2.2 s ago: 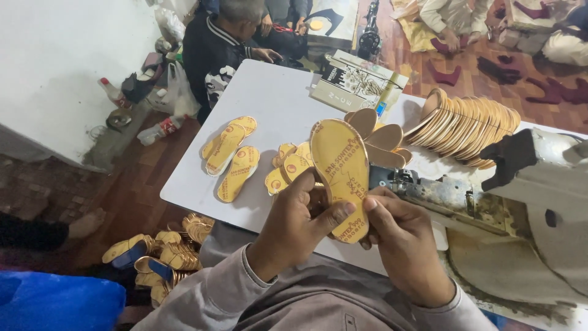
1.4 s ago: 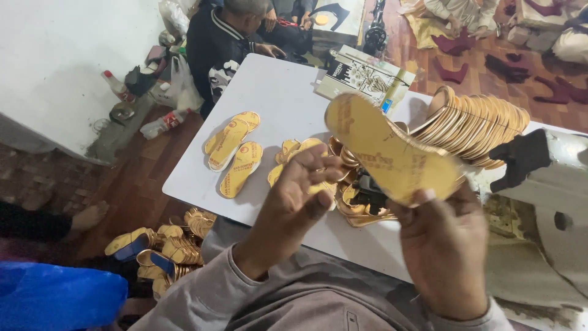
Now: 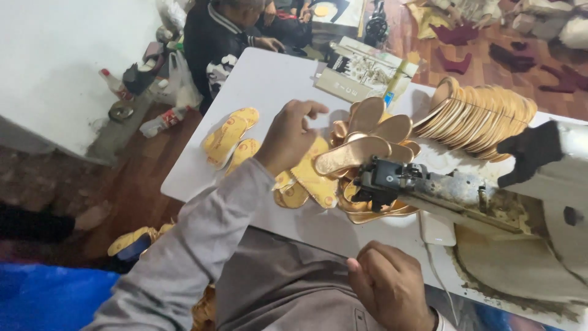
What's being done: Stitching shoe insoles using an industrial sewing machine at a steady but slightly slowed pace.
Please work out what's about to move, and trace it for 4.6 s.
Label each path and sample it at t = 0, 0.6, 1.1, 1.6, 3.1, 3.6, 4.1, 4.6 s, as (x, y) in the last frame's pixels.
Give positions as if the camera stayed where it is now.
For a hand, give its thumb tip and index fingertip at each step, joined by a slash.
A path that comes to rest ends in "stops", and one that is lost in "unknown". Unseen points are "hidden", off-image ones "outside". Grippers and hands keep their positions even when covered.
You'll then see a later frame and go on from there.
gold insole with yellow printed backing: (313, 179) (305, 193) (357, 203) (379, 172) (368, 176) (369, 164) (397, 254) (376, 237)
left hand: (314, 134)/(327, 117) (300, 212)/(302, 174) (360, 211)/(372, 188) (396, 174)/(395, 166) (405, 169)/(384, 172) (385, 146)/(372, 146) (380, 210)/(391, 188) (375, 211)/(367, 207)
right hand: (353, 258)/(365, 272) (358, 252)/(355, 251) (379, 214)/(376, 206) outside (524, 178)/(552, 190) outside/(556, 222) (389, 195)/(367, 190) (394, 195)/(395, 189)

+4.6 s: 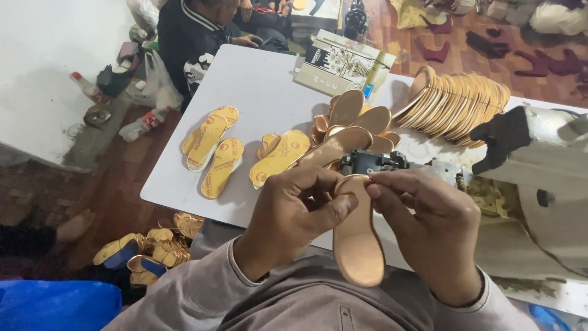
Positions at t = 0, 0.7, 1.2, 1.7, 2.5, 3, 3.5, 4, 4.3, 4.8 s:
gold insole with yellow printed backing: (356, 230) (327, 203) (332, 148) stops
gold insole with yellow printed backing: (279, 157) (279, 157) (273, 160) (321, 167) (341, 186) (331, 176) (331, 172) (326, 168) (311, 195) (334, 207)
left hand: (353, 204)/(346, 200) (274, 180)/(266, 177) (269, 163)/(262, 169) (327, 192)/(318, 169) (353, 217)/(340, 190) (347, 206)/(328, 181) (351, 190)/(351, 177) (354, 194)/(350, 180) (362, 220)/(354, 204) (356, 213)/(355, 187)
right hand: (372, 187)/(372, 180) (349, 229)/(348, 235) (333, 237)/(330, 241) (367, 204)/(337, 196) (381, 216)/(349, 219) (380, 211)/(368, 234) (399, 206)/(369, 213) (398, 213)/(369, 232) (394, 210)/(372, 222) (367, 224)/(355, 209)

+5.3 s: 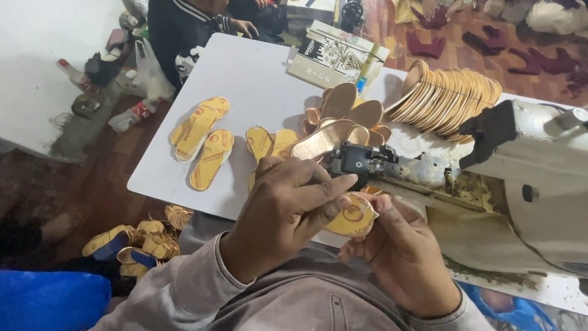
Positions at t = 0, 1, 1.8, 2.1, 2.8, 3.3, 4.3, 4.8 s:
gold insole with yellow printed backing: (333, 210) (320, 200) (338, 199) (336, 208) (340, 208) (338, 207) (326, 112) (328, 109)
left hand: (344, 199)/(356, 179) (354, 205)/(348, 185) (361, 204)/(356, 184) (362, 210)/(359, 197) (358, 203)/(358, 176) (349, 197)/(360, 175) (309, 108)/(310, 119) (294, 161)/(271, 126)
right hand: (383, 202)/(353, 200) (363, 195)/(342, 209) (377, 210)/(348, 225) (375, 219)/(351, 229) (372, 201)/(363, 205) (368, 206)/(357, 189) (338, 226)/(322, 223) (313, 221)/(298, 215)

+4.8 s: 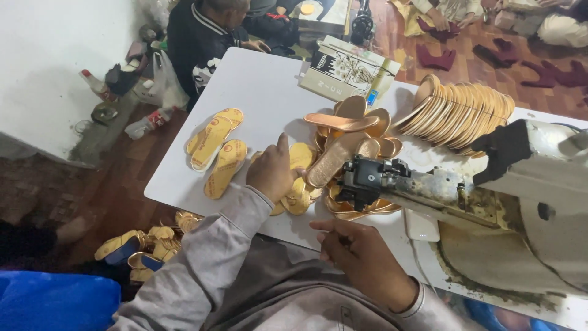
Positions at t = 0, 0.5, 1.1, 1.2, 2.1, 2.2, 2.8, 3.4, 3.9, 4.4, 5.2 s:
gold insole with yellow printed backing: (294, 165) (312, 200) (336, 181) (336, 191) (310, 205) (318, 206) (326, 205) (363, 241) (325, 183) (332, 188) (319, 200)
left hand: (306, 174)/(284, 139) (301, 218)/(297, 216) (342, 202)/(339, 182) (340, 202)/(342, 174) (331, 211)/(331, 188) (335, 218)/(331, 195) (342, 212)/(335, 191) (339, 251)/(351, 225) (343, 205)/(344, 196) (365, 224)/(360, 213) (365, 233)/(363, 222)
right hand: (325, 234)/(310, 227) (354, 218)/(378, 167) (373, 218)/(358, 192) (397, 205)/(359, 198) (366, 217)/(352, 239) (362, 221)/(363, 257) (380, 218)/(364, 249) (395, 204)/(385, 189) (381, 223)/(361, 208) (385, 225)/(365, 235) (383, 231)/(377, 261)

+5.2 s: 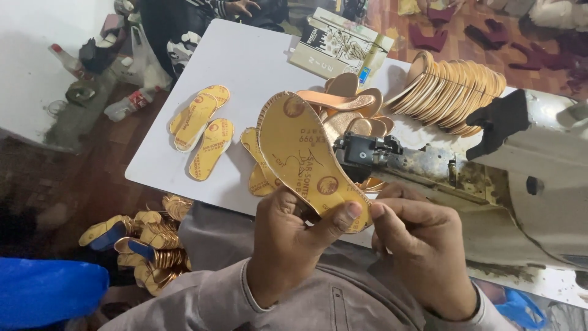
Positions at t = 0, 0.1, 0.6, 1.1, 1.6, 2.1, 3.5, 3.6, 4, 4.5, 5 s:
gold insole with yellow printed backing: (311, 165) (315, 167) (304, 169) (306, 159) (307, 158) (316, 152) (309, 159) (308, 160) (309, 157) (314, 158) (314, 153)
left hand: (357, 205)/(355, 195) (356, 204)/(351, 194) (356, 201)/(353, 194) (349, 185)/(346, 182) (347, 187)/(345, 180) (358, 191)/(351, 184) (353, 185)/(353, 187) (354, 186)/(353, 186) (354, 186)/(351, 182) (360, 191)/(359, 187) (356, 185)/(353, 182)
right hand: (374, 205)/(368, 236) (373, 201)/(374, 232) (386, 193)/(375, 234) (378, 199)/(367, 227) (383, 203)/(362, 217) (378, 200)/(371, 222) (373, 189)/(358, 219) (373, 190)/(362, 227) (369, 192)/(354, 220) (374, 196)/(366, 228) (372, 194)/(359, 226)

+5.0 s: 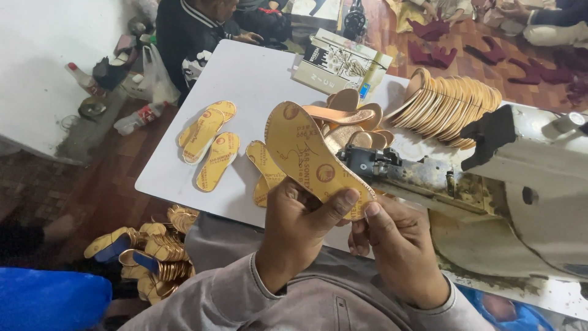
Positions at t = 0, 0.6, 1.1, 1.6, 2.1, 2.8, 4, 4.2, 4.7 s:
gold insole with yellow printed backing: (316, 165) (317, 143) (315, 117) (294, 119) stops
gold insole with yellow printed backing: hidden hidden (283, 182) (283, 182) (281, 177) (297, 165) (327, 209) stops
left hand: (355, 195)/(352, 191) (342, 177)/(335, 168) (311, 152)/(308, 127) (316, 131)/(318, 115) (276, 183)/(279, 170) (283, 154)/(284, 140) (341, 202)/(347, 173) (340, 205)/(343, 177) (344, 202)/(348, 175)
right hand: (371, 203)/(359, 234) (364, 208)/(341, 205) (357, 222)/(361, 261) (325, 244)/(326, 243) (323, 241)/(317, 239) (341, 204)/(324, 196) (365, 188)/(359, 207) (367, 190)/(344, 210) (363, 192)/(350, 197)

